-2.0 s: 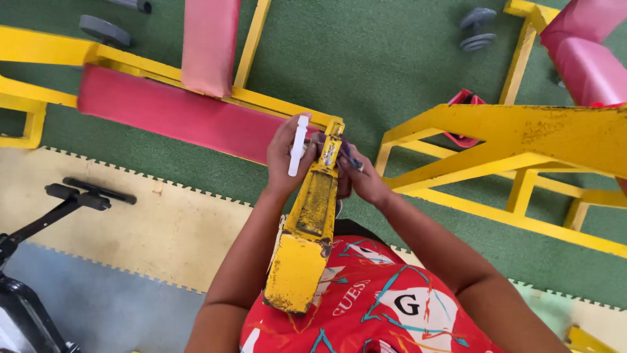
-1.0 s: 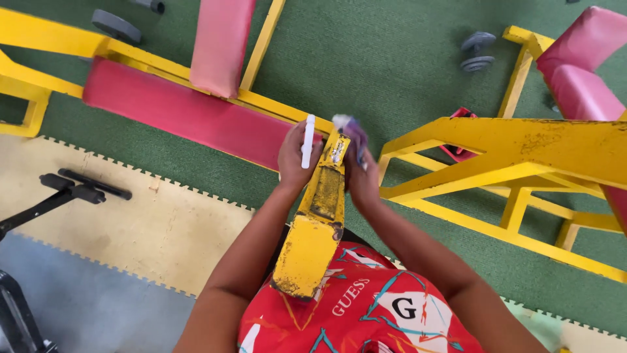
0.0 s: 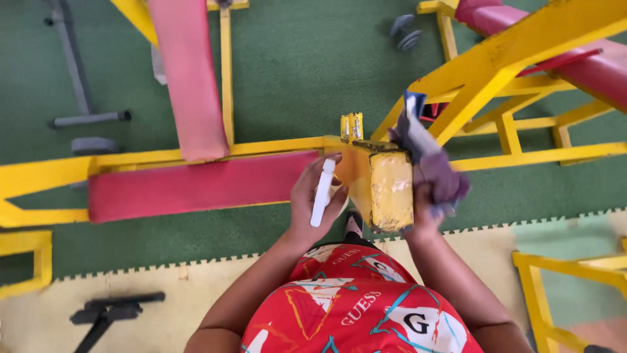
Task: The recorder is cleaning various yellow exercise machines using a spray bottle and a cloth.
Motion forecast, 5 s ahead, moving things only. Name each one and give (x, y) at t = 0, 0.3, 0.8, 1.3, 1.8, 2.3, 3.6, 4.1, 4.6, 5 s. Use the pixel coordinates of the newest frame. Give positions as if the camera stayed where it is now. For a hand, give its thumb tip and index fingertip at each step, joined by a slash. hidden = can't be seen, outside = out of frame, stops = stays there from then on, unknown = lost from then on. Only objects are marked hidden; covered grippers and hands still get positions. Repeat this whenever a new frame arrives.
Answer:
white spray bottle: (322, 194) (329, 180) (340, 156) (338, 153) (342, 162) (351, 190) (434, 221) (457, 231) (411, 207) (413, 217)
purple, blue and white cloth: (431, 162) (425, 175) (418, 190) (433, 171) (406, 178) (365, 196) (370, 185) (432, 140) (358, 133) (401, 140)
left hand: (344, 187)/(336, 157) (346, 180)/(345, 151) (355, 158)/(360, 127) (355, 155)/(355, 129) (366, 169)/(370, 143) (371, 197)/(376, 172) (367, 197)/(341, 171) (444, 187)/(420, 133) (372, 144)/(375, 134) (412, 160)/(408, 134)
right hand: (420, 181)/(409, 154) (359, 183)/(370, 159) (389, 177)/(386, 170) (409, 172)/(414, 166) (384, 168)/(393, 157) (372, 190)/(363, 170) (418, 222)/(413, 195) (440, 224)/(441, 201) (397, 202)/(394, 187) (402, 211)/(406, 194)

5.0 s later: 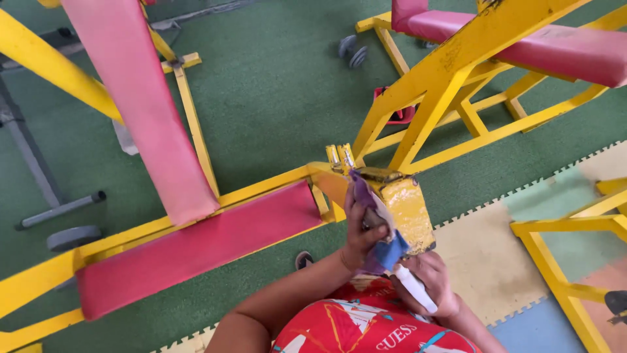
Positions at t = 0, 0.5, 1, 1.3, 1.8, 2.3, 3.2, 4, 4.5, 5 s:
white spray bottle: (411, 286) (409, 265) (414, 255) (414, 248) (423, 261) (395, 288) (407, 273) (415, 272) (399, 266) (379, 216)
purple, blue and white cloth: (377, 224) (352, 198) (322, 167) (351, 207) (317, 215) (294, 216) (351, 209) (368, 185) (351, 196) (315, 190)
left hand: (394, 236)/(383, 223) (365, 219)/(356, 177) (328, 180)/(328, 161) (350, 226)/(343, 188) (326, 232)/(336, 221) (298, 226)/(306, 212) (364, 221)/(361, 202) (379, 202)/(374, 181) (360, 204)/(371, 203) (320, 189)/(327, 181)
right hand: (398, 279)/(397, 264) (396, 257)/(393, 244) (399, 252)/(394, 239) (402, 246)/(395, 231) (412, 262)/(402, 252) (388, 290)/(372, 276) (397, 278)/(389, 260) (405, 274)/(395, 248) (414, 261)/(407, 245) (368, 223)/(366, 198)

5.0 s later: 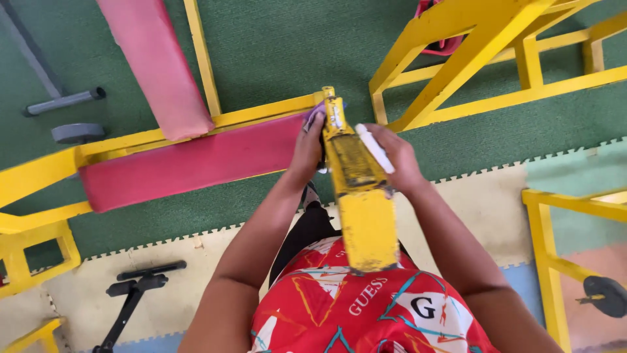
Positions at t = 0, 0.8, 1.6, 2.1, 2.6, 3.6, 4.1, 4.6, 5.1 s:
white spray bottle: (374, 149) (358, 117) (388, 150) (411, 193) (440, 249) (336, 287) (335, 233) (310, 227) (262, 215)
purple, blue and white cloth: (315, 118) (310, 99) (326, 164) (330, 208) (397, 219) (291, 290) (317, 201) (325, 179) (294, 142)
left hand: (319, 116)/(329, 109) (311, 107)/(315, 100) (319, 188)/(327, 133) (339, 231)/(334, 178) (431, 249)/(445, 212) (289, 316)/(251, 289) (363, 250)/(321, 235) (328, 232)/(309, 224) (278, 218)/(255, 195)
right hand: (362, 155)/(363, 129) (343, 125)/(333, 101) (373, 154)/(357, 127) (401, 195)/(381, 172) (439, 200)/(436, 173) (322, 288)/(306, 269) (328, 254)/(308, 211) (334, 204)/(333, 155) (301, 155)/(291, 142)

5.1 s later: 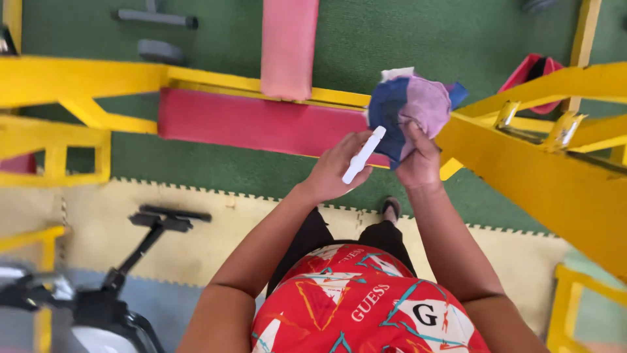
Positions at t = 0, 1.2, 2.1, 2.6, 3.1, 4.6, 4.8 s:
white spray bottle: (362, 158) (336, 69) (288, 47) (278, 53) (279, 54) (307, 56) (310, 58)
purple, blue and white cloth: (411, 113) (352, 27) (309, 31) (299, 42) (332, 44) (332, 56) (371, 70)
left hand: (370, 169)/(372, 134) (345, 75)/(342, 48) (291, 52)/(291, 34) (282, 53)/(278, 37) (285, 55)/(279, 40) (319, 53)/(306, 40) (321, 56)/(311, 42)
right hand: (413, 126)/(406, 113) (351, 39)/(349, 35) (308, 35)/(308, 34) (293, 60)/(294, 38) (320, 56)/(327, 40) (336, 69)/(333, 53) (366, 81)/(363, 69)

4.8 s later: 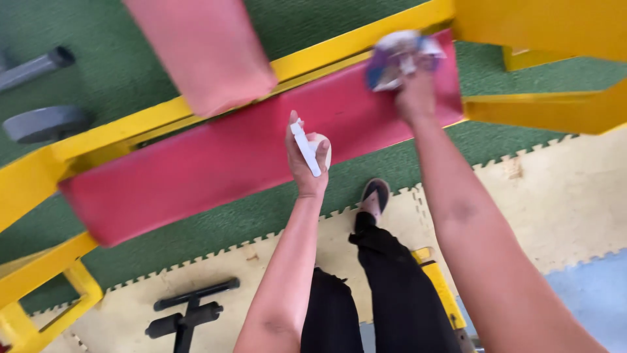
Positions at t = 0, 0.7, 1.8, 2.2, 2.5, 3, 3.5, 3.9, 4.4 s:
white spray bottle: (310, 150) (316, 142) (278, 151) (260, 157) (250, 165) (241, 172) (225, 190) (213, 201) (213, 203)
purple, blue and white cloth: (402, 61) (381, 88) (355, 111) (440, 49) (306, 101) (286, 108) (383, 89) (280, 115) (259, 131)
left hand: (327, 138)/(293, 117) (336, 132)/(299, 111) (293, 139)/(252, 125) (280, 145)/(237, 127) (268, 150)/(220, 134) (260, 158)/(213, 142) (245, 180)/(196, 169) (232, 187)/(176, 186) (232, 189)/(190, 189)
right hand: (400, 85)/(386, 67) (375, 111)/(374, 89) (347, 139)/(346, 109) (412, 80)/(427, 54) (316, 125)/(309, 108) (289, 135)/(277, 110) (371, 114)/(375, 81) (300, 135)/(278, 123) (265, 161)/(245, 138)

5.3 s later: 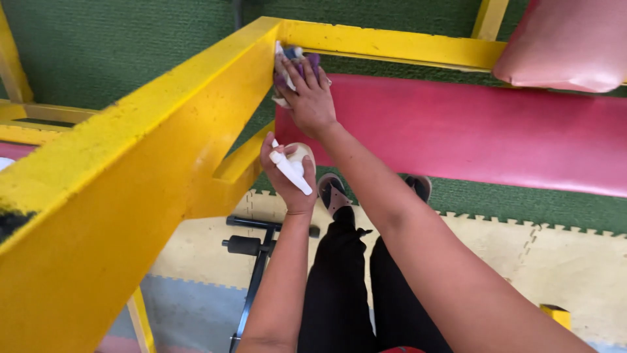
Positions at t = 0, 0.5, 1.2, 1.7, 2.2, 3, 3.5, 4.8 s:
white spray bottle: (293, 167) (292, 165) (297, 176) (299, 191) (293, 201) (374, 192) (455, 248) (439, 176)
purple, blue and white cloth: (297, 74) (477, 138) (432, 141) (336, 148) (398, 125) (474, 137) (495, 178) (491, 61)
left hand: (310, 155)/(283, 144) (308, 153)/(290, 148) (312, 163)/(297, 157) (314, 180)/(292, 170) (309, 190)/(271, 171) (395, 178)/(353, 157) (471, 245)/(479, 222) (455, 165)/(452, 135)
right hand: (287, 107)/(277, 85) (443, 139)/(441, 131) (427, 168)/(428, 135) (336, 178)/(321, 162) (382, 158)/(396, 121) (470, 164)/(482, 129) (501, 191)/(500, 172) (456, 102)/(492, 54)

